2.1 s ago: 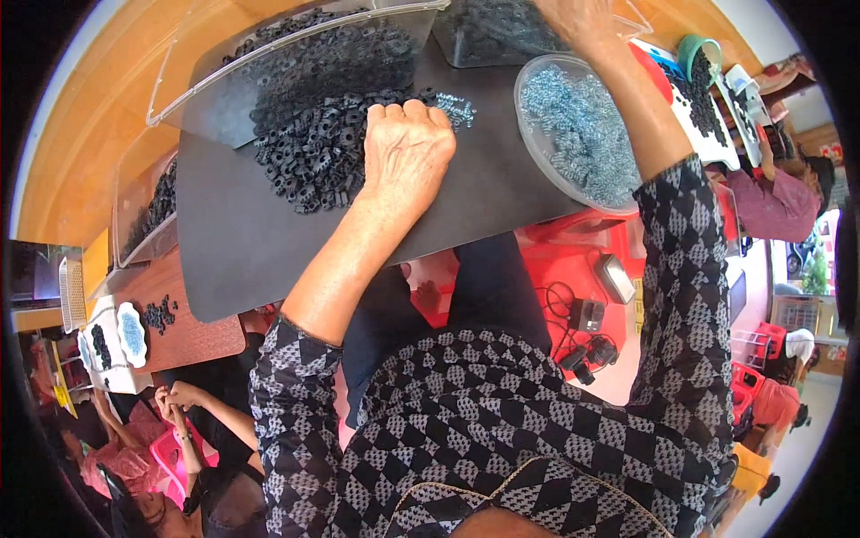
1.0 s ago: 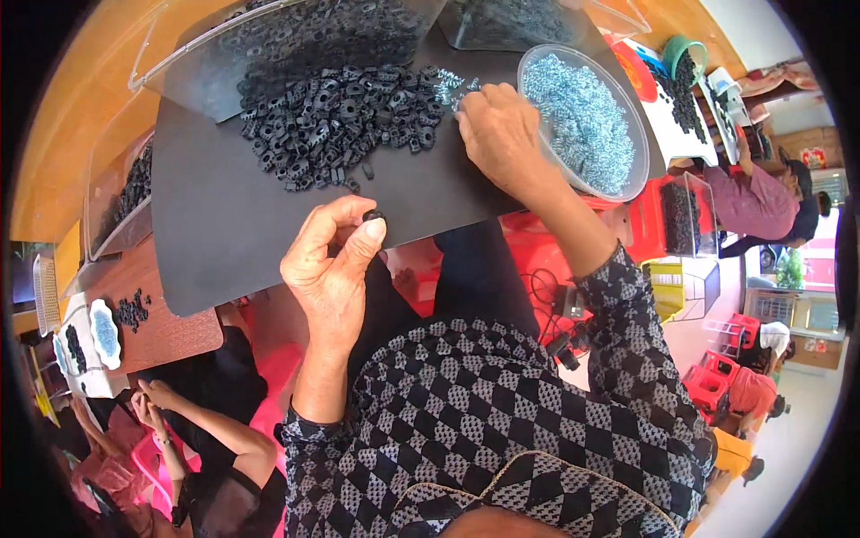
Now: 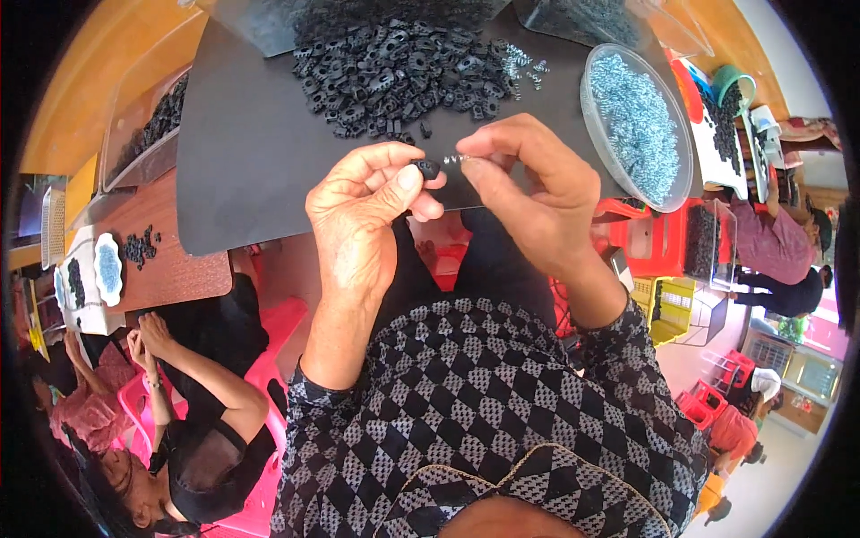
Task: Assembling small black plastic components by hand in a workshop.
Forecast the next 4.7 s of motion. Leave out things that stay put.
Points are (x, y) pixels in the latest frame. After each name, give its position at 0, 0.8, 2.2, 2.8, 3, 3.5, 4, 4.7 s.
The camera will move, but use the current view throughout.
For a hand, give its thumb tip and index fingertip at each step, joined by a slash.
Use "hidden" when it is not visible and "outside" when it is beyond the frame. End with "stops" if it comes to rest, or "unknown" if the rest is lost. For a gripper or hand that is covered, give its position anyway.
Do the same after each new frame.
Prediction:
black plastic cord lock housing: (425, 168) (413, 177) (410, 194) (414, 171) (418, 173) (428, 190) (429, 198) (429, 207)
small metal spring: (453, 159) (449, 180) (415, 191) (416, 167) hidden hidden hidden hidden
black plastic plunger: hidden hidden (441, 123) (435, 182) (438, 182) (450, 187) (445, 190) (442, 196)
left hand: (419, 169)/(415, 152) (423, 183)/(412, 154) (413, 203)/(401, 181) (411, 181)/(400, 159) (425, 183)/(411, 161) (430, 199)/(424, 175) (431, 207)/(432, 185) (433, 214)/(432, 197)
right hand: (478, 167)/(471, 145) (476, 182)/(467, 171) (449, 132)/(454, 120) (454, 185)/(458, 175) (451, 189)/(450, 178) (465, 189)/(463, 175) (453, 194)/(453, 186) (453, 200)/(453, 189)

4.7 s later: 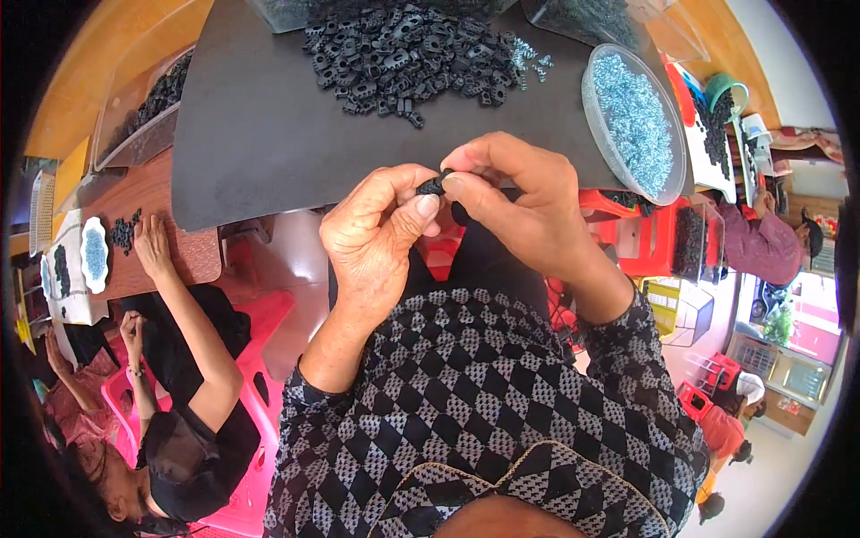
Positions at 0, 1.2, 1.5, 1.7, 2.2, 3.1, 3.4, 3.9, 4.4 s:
black plastic plunger: (445, 176) (442, 187) (437, 192) (438, 191) (433, 193) (437, 182) (427, 188) stops
left hand: (434, 195)/(433, 179) (430, 207)/(429, 183) (428, 207)/(425, 188) (428, 206)/(426, 189) (424, 207)/(422, 191) (424, 206)/(419, 180) stops
right hand: (455, 180)/(455, 170) (454, 194)/(447, 178) (451, 192)/(446, 183) (448, 195)/(446, 186) (444, 196)/(442, 186) (449, 189)/(437, 168) (443, 191)/(431, 171) (449, 185)/(440, 175) (439, 189)/(437, 178)

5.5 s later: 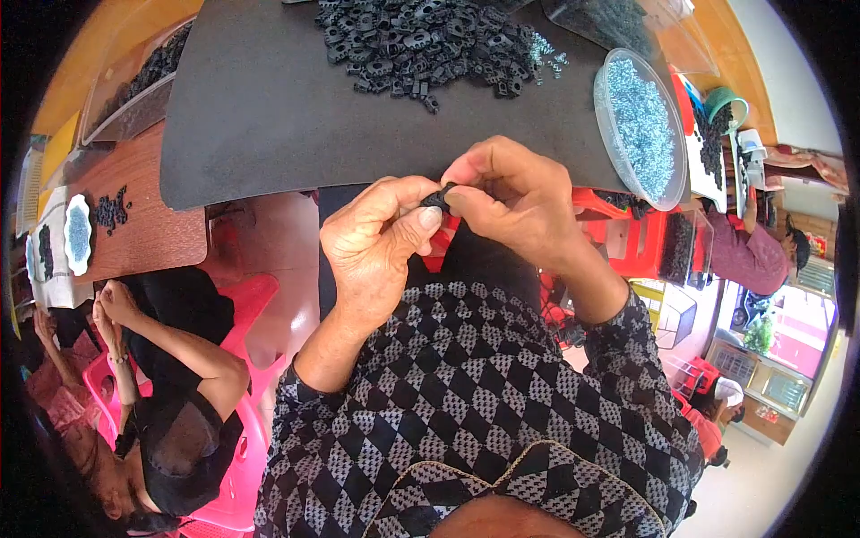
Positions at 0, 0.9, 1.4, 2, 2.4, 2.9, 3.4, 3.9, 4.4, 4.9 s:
right hand: (451, 197)/(453, 182) (448, 204)/(445, 186) (454, 191)/(446, 181) (457, 192)/(449, 174) (459, 193)/(447, 179) (453, 195)/(443, 186) (446, 208)/(441, 204) (452, 199)/(446, 195) stops

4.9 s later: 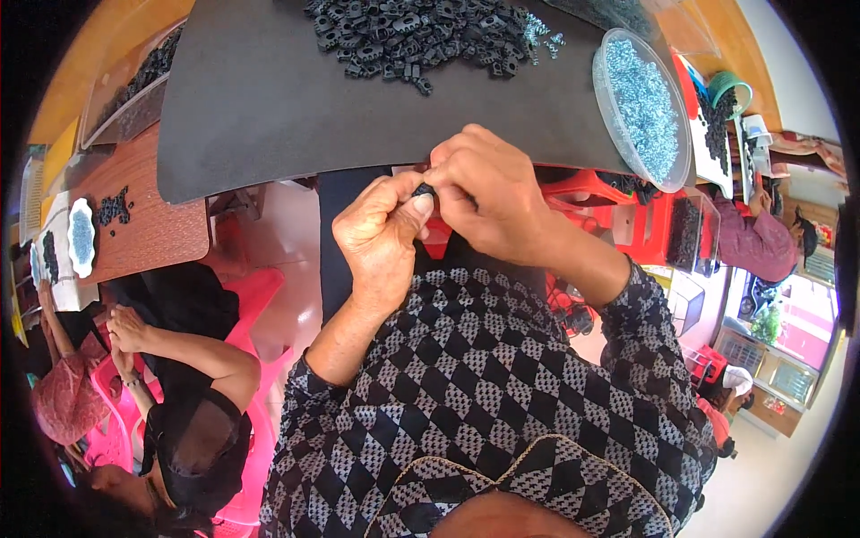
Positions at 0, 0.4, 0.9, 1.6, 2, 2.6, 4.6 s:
black plastic cord lock housing: (423, 191) (431, 183) (422, 182) (406, 188) (408, 187) (406, 184) (429, 196)
black plastic plunger: hidden (457, 165) (432, 178) (422, 179) (417, 179) (414, 177) (433, 176)
left hand: (428, 198)/(424, 181) (432, 194)/(432, 165) (422, 194)/(421, 165) (410, 193)/(409, 172) (408, 192)/(411, 172) (405, 192)/(408, 170) (416, 198)/(419, 185)
right hand: (447, 179)/(440, 174) (478, 167)/(468, 153) (452, 179)/(451, 164) (424, 210)/(428, 184) (435, 175)/(427, 165) (429, 179)/(427, 166) (439, 201)/(442, 168)

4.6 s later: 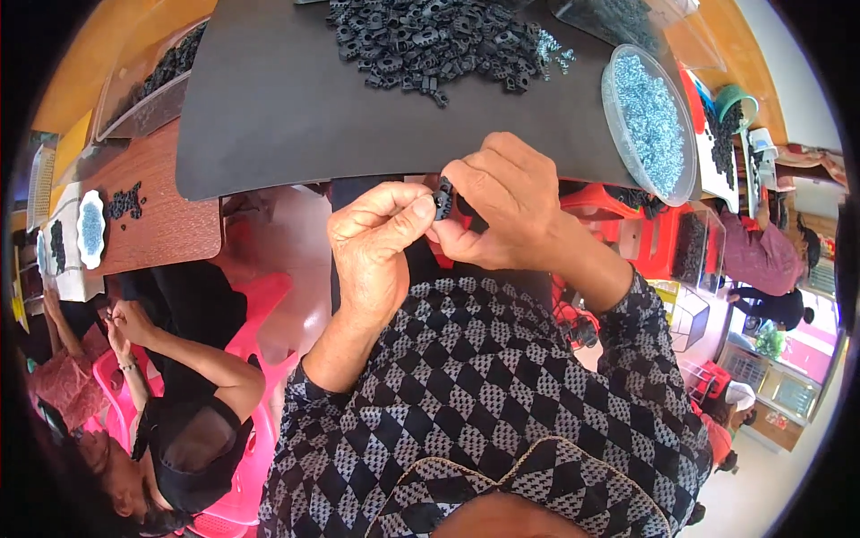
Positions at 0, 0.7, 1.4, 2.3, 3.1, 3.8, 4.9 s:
black plastic cord lock housing: (442, 204) (494, 147) hidden hidden hidden hidden hidden
black plastic plunger: (446, 186) (504, 134) hidden hidden hidden hidden hidden
black plastic cord lock housing: hidden hidden hidden hidden (472, 131) (462, 135) (464, 165)
small metal spring: hidden hidden hidden hidden (549, 67) (535, 86) hidden
left hand: (430, 206)/(433, 194) (359, 486)/(326, 424) unknown
right hand: (451, 210)/(455, 179) (494, 159)/(513, 121) outside (533, 74)/(539, 63) (544, 111)/(550, 98) (549, 94)/(555, 95) (489, 153)/(495, 176)

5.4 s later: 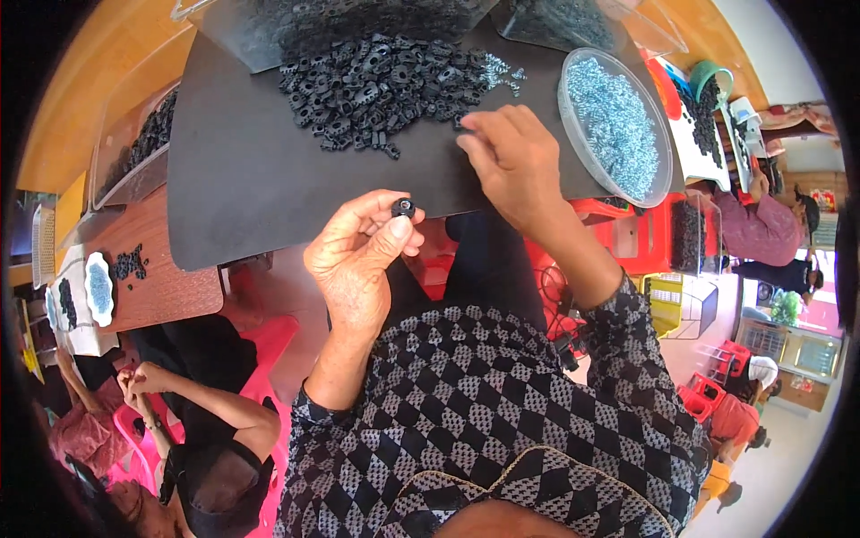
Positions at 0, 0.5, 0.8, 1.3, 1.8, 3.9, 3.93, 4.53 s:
black plastic cord lock housing: (403, 208) (408, 207) (409, 209) (407, 202) (413, 207) (415, 227) (413, 227) (405, 228)
black plastic plunger: hidden hidden hidden (433, 159) (429, 197) (429, 221) (429, 220) (419, 220)
left hand: (406, 218)/(400, 195) (410, 217)/(401, 194) (412, 218)/(404, 194) (409, 209)/(402, 186) (414, 216)/(412, 193) (416, 233)/(415, 209) (417, 234)/(415, 210) (405, 235)/(408, 215)
right hand: (469, 139)/(474, 126) (468, 132)/(472, 129) (454, 131)/(461, 123) (446, 151)/(449, 154) (438, 190)/(441, 193) (442, 223)/(449, 218) (443, 224)/(449, 220) (430, 226)/(436, 219)

